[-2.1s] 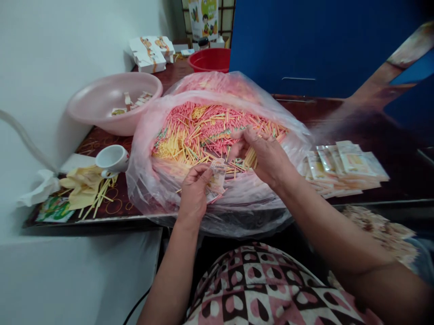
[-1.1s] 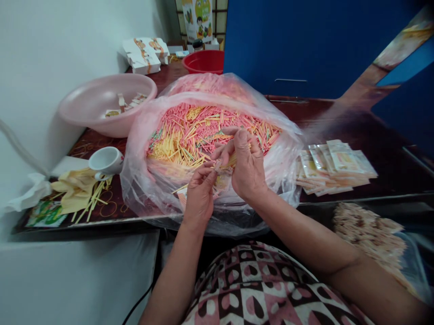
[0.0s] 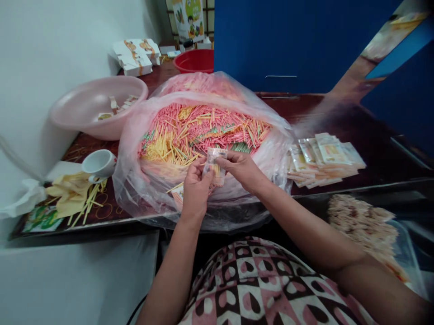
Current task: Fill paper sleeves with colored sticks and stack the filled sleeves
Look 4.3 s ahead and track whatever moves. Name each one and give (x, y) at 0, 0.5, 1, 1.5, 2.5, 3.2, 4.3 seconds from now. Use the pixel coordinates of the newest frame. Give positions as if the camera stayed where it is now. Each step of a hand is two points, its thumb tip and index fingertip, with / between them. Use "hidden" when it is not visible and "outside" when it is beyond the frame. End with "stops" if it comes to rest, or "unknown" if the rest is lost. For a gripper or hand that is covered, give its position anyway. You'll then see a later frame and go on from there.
small printed sleeve: (216, 167) (276, 151) (358, 142) (330, 152) stops
small printed sleeve: hidden hidden hidden (198, 189) (196, 189) (180, 185) (179, 186)
bunch of yellow sticks: (216, 170) (282, 155) (359, 144) hidden hidden hidden hidden
left hand: (217, 168)/(206, 160) (204, 176)/(199, 169) (197, 183)/(194, 183) (191, 182)/(192, 185) (192, 184)/(195, 179) (189, 181)/(190, 184) (189, 184)/(190, 187)
right hand: (211, 160)/(214, 165) (280, 143)/(277, 146) (360, 134)/(353, 137) (358, 122)/(347, 117) (194, 177)/(216, 183) (201, 155)/(204, 157) (199, 166)/(195, 168)

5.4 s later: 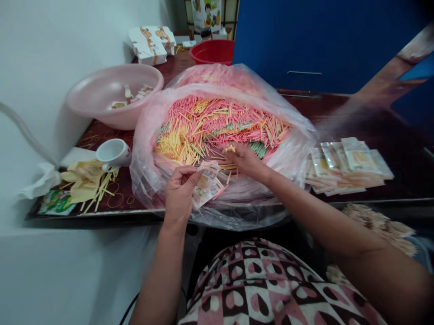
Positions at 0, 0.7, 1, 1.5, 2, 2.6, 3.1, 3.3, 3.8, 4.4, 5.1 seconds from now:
small printed sleeve: (203, 181) (210, 176) (211, 176) (218, 176) (218, 174) (214, 169) (217, 158) (268, 154) (393, 148) (361, 159) (361, 159)
bunch of yellow sticks: (231, 150) (238, 142) (237, 146) (228, 147) (218, 172) (215, 173) (219, 163) (277, 159) (396, 150) hidden hidden
left hand: (202, 173)/(194, 173) (209, 173)/(198, 173) (210, 173)/(199, 173) (215, 172)/(205, 172) (215, 170)/(205, 171) (213, 160)/(202, 162) (214, 165)/(201, 155) (208, 174)/(205, 172) (206, 175)/(203, 175) (205, 175)/(206, 177) (212, 185)/(211, 177)
right hand: (223, 152)/(222, 156) (227, 142)/(224, 148) (230, 139)/(228, 149) (232, 131)/(221, 143) (214, 149)/(205, 147) (215, 156)/(216, 151) (222, 149)/(229, 161) (281, 139)/(279, 147) (401, 136)/(389, 136) (312, 140)/(299, 144) (213, 181)/(214, 183)

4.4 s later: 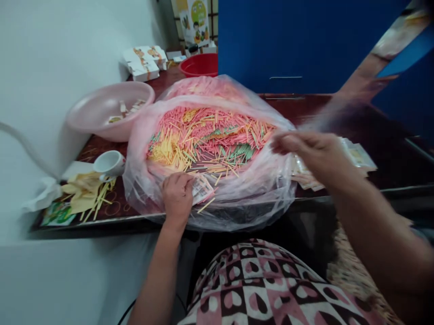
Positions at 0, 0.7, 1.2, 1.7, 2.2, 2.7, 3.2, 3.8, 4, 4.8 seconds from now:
small printed sleeve: (195, 188) (200, 187) (171, 185) (167, 182) (167, 181) (167, 180) (185, 181) (190, 179) (192, 180) (197, 174)
bunch of yellow sticks: hidden hidden hidden hidden hidden (191, 156) (207, 144) (195, 148) (192, 154) (193, 176)
left hand: (194, 179)/(195, 180) (199, 187)/(199, 180) (181, 181)/(186, 181) (179, 183)/(183, 187) (181, 183)/(184, 186) (181, 181)/(185, 182) (178, 174)/(174, 176) (183, 171)/(179, 173) (184, 171)/(182, 173) (186, 170)/(183, 171)
right hand: (279, 141)/(272, 145) (198, 183)/(202, 185) (185, 168)/(182, 174) (180, 174)/(182, 173) (184, 173)/(185, 175) (190, 159)/(193, 163) (199, 145)/(199, 150) (187, 146)/(183, 151) (187, 149)/(180, 155) (188, 165)/(193, 168)

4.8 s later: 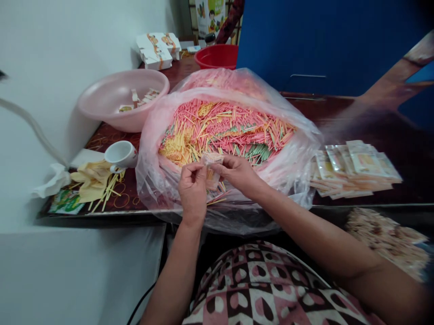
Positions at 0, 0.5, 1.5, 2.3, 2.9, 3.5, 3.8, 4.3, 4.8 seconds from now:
small printed sleeve: (212, 171) (232, 167) (366, 160) stops
small printed sleeve: hidden hidden (213, 184) (224, 189) (218, 188) (221, 189) stops
bunch of yellow sticks: (211, 173) (236, 174) hidden hidden hidden hidden hidden hidden hidden
left hand: (204, 166)/(200, 167) (220, 173)/(212, 162) (211, 175)/(210, 177) (222, 184)/(223, 178) (223, 183)/(225, 184) (227, 184)/(226, 188) stops
right hand: (209, 161)/(210, 164) (240, 162)/(241, 170) (394, 129)/(380, 125) (225, 182)/(239, 192) (217, 152)/(224, 153) (228, 168)/(222, 157) (226, 165)/(224, 158) (224, 158)/(224, 156) (224, 143)/(228, 152)

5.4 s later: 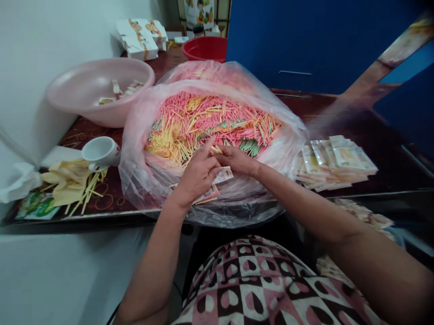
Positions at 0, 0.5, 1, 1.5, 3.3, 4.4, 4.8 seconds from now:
small printed sleeve: (218, 176) (216, 177) (202, 172) (209, 172) (311, 145) (343, 154) (343, 154)
bunch of yellow sticks: (216, 150) (214, 150) (229, 138) hidden (313, 152) hidden hidden
left hand: (220, 166)/(217, 174) (217, 169)/(216, 175) (204, 161)/(195, 163) (205, 159)/(202, 160) (204, 170)/(199, 164) (206, 176)/(207, 176) (207, 183)/(206, 172)
right hand: (209, 158)/(212, 162) (208, 155)/(211, 162) (220, 132)/(215, 143) unknown

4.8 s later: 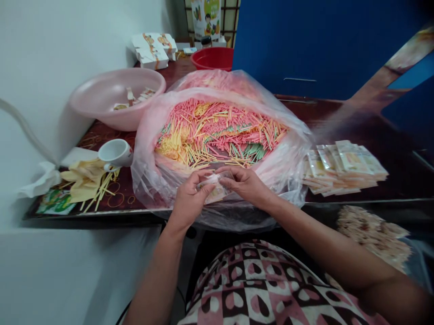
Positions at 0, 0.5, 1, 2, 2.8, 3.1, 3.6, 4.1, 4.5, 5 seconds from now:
small printed sleeve: (214, 185) (205, 181) (203, 181) (203, 186) (204, 186) (205, 187) (215, 174) (208, 173) (206, 173) (207, 176)
bunch of yellow sticks: hidden hidden hidden hidden (210, 156) (212, 154) (216, 149) (222, 144) (218, 158) (224, 160)
left hand: (214, 184)/(212, 174) (205, 178)/(204, 175) (203, 176)/(206, 180) (201, 180)/(205, 182) (202, 181)/(204, 183) (201, 180)/(203, 183) (212, 168)/(215, 172) (205, 168)/(204, 168) (201, 168)/(196, 171) (204, 168)/(202, 171)
right hand: (218, 179)/(216, 180) (203, 170)/(219, 181) (198, 163)/(210, 178) (184, 162)/(186, 162) (205, 156)/(203, 160) (210, 162)/(208, 161) (209, 174)/(212, 174) (210, 150)/(220, 158) (208, 156)/(218, 166) (210, 163)/(219, 172)

